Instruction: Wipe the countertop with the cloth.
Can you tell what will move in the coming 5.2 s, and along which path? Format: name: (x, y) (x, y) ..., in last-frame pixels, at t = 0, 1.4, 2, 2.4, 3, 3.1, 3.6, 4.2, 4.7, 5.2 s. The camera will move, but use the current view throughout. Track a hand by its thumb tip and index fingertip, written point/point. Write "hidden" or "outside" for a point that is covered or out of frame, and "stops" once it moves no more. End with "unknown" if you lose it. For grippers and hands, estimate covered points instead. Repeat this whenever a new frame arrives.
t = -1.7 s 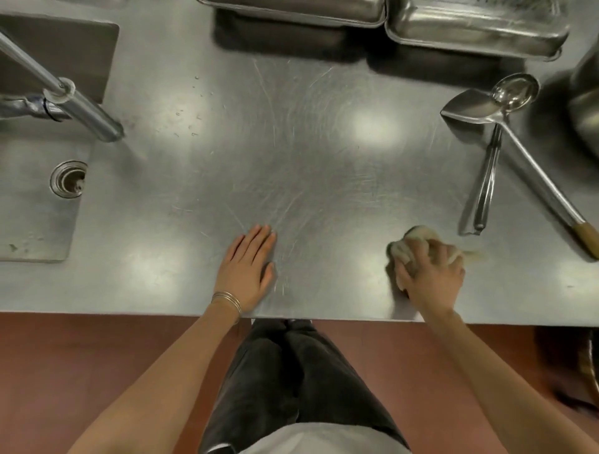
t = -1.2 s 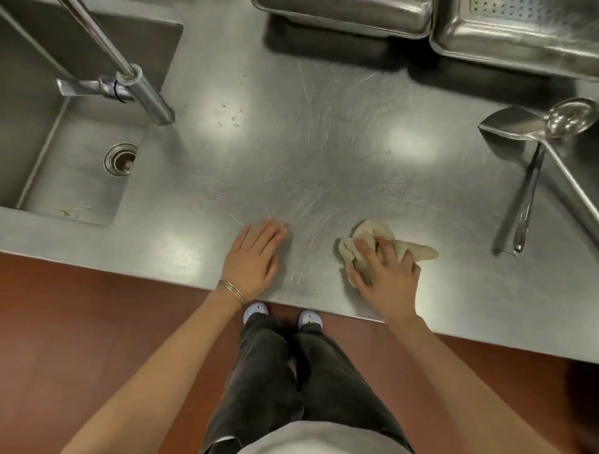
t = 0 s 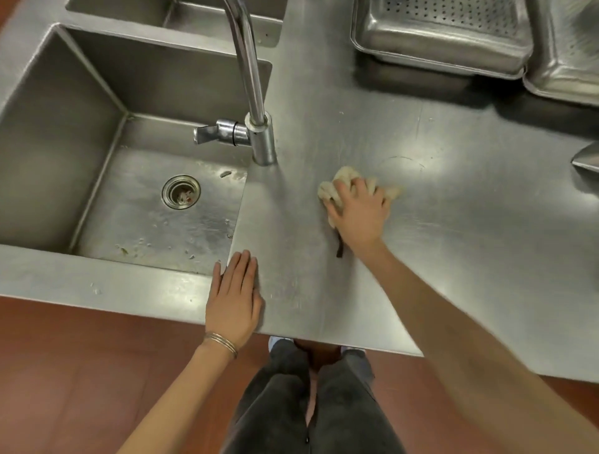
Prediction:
beige cleaning cloth: (348, 190) (232, 296) (344, 255) (355, 125) (351, 97) (368, 100) (406, 103) (459, 99) (449, 153) (450, 213)
left hand: (255, 288)/(250, 262) (166, 322)/(156, 296) (304, 225)/(298, 200) (310, 204)/(302, 182) (320, 187)/(301, 164) (321, 186)/(303, 164) (353, 186)/(340, 163) (353, 188)/(340, 164) (354, 186)/(339, 164) (359, 185)/(342, 164)
right hand: (331, 199)/(344, 188) (233, 331)/(226, 310) (327, 273)/(332, 250) (342, 133)/(352, 127) (342, 112)/(348, 102) (357, 113)/(364, 108) (395, 119)/(402, 113) (445, 112)/(452, 103) (438, 172)/(440, 153) (431, 231)/(438, 215)

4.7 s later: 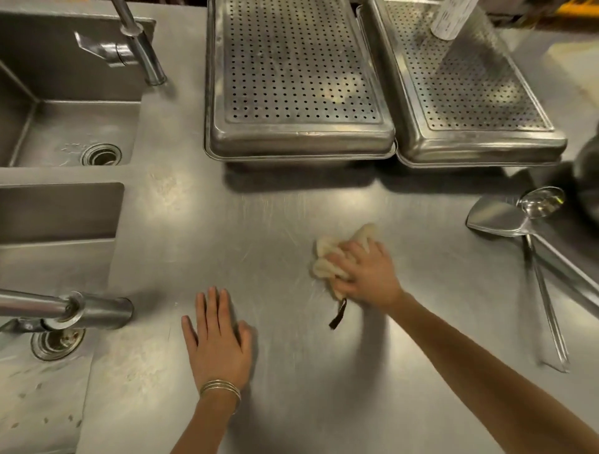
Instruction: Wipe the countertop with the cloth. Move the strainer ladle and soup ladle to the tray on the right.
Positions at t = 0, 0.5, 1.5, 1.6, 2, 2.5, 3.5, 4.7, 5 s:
beige cleaning cloth: (337, 258) (350, 331) (306, 313) (288, 317) (358, 451) outside (423, 394) stops
steel spatula with wooden handle: (543, 242) (543, 242) (543, 242) (543, 242) (543, 242) (543, 242) (543, 242) (543, 242) (539, 256)
steel soup ladle: (536, 267) (536, 267) (536, 267) (536, 267) (536, 267) (536, 267) (536, 267) (536, 267) (539, 250)
left hand: (239, 322)/(219, 293) (242, 324)/(222, 295) outside/(174, 433) outside/(175, 435) outside/(176, 435) outside/(212, 436) (392, 436)/(360, 373) (583, 328)/(560, 293) (558, 314)/(540, 281)
right hand: (333, 277)/(332, 253) (337, 358)/(343, 332) (290, 338)/(302, 317) (259, 345)/(271, 330) outside/(348, 449) outside (492, 431)/(461, 370) outside outside

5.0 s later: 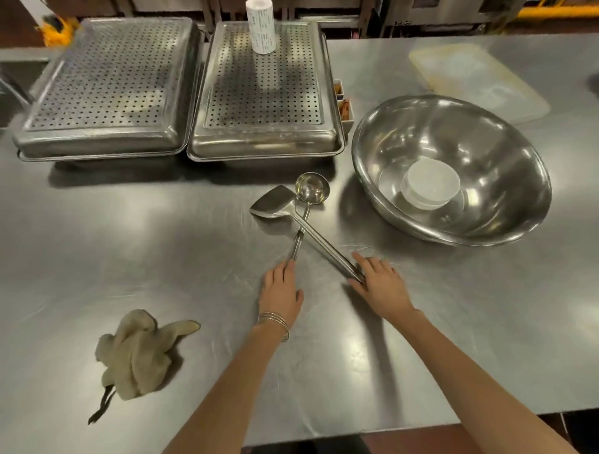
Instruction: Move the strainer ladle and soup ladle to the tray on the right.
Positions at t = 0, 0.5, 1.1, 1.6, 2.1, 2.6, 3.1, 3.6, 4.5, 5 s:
steel spatula with wooden handle: (316, 237) (317, 233) (392, 228) outside outside outside outside outside outside outside
steel soup ladle: (301, 229) (299, 231) (331, 198) (476, 248) outside outside outside outside outside outside
left hand: (299, 286)/(288, 256) (276, 284)/(277, 261) (282, 266)/(294, 232) (416, 299)/(438, 270) outside outside outside outside outside outside
right hand: (349, 279)/(355, 253) (350, 273)/(353, 261) (425, 328)/(434, 306) outside outside outside outside outside outside outside

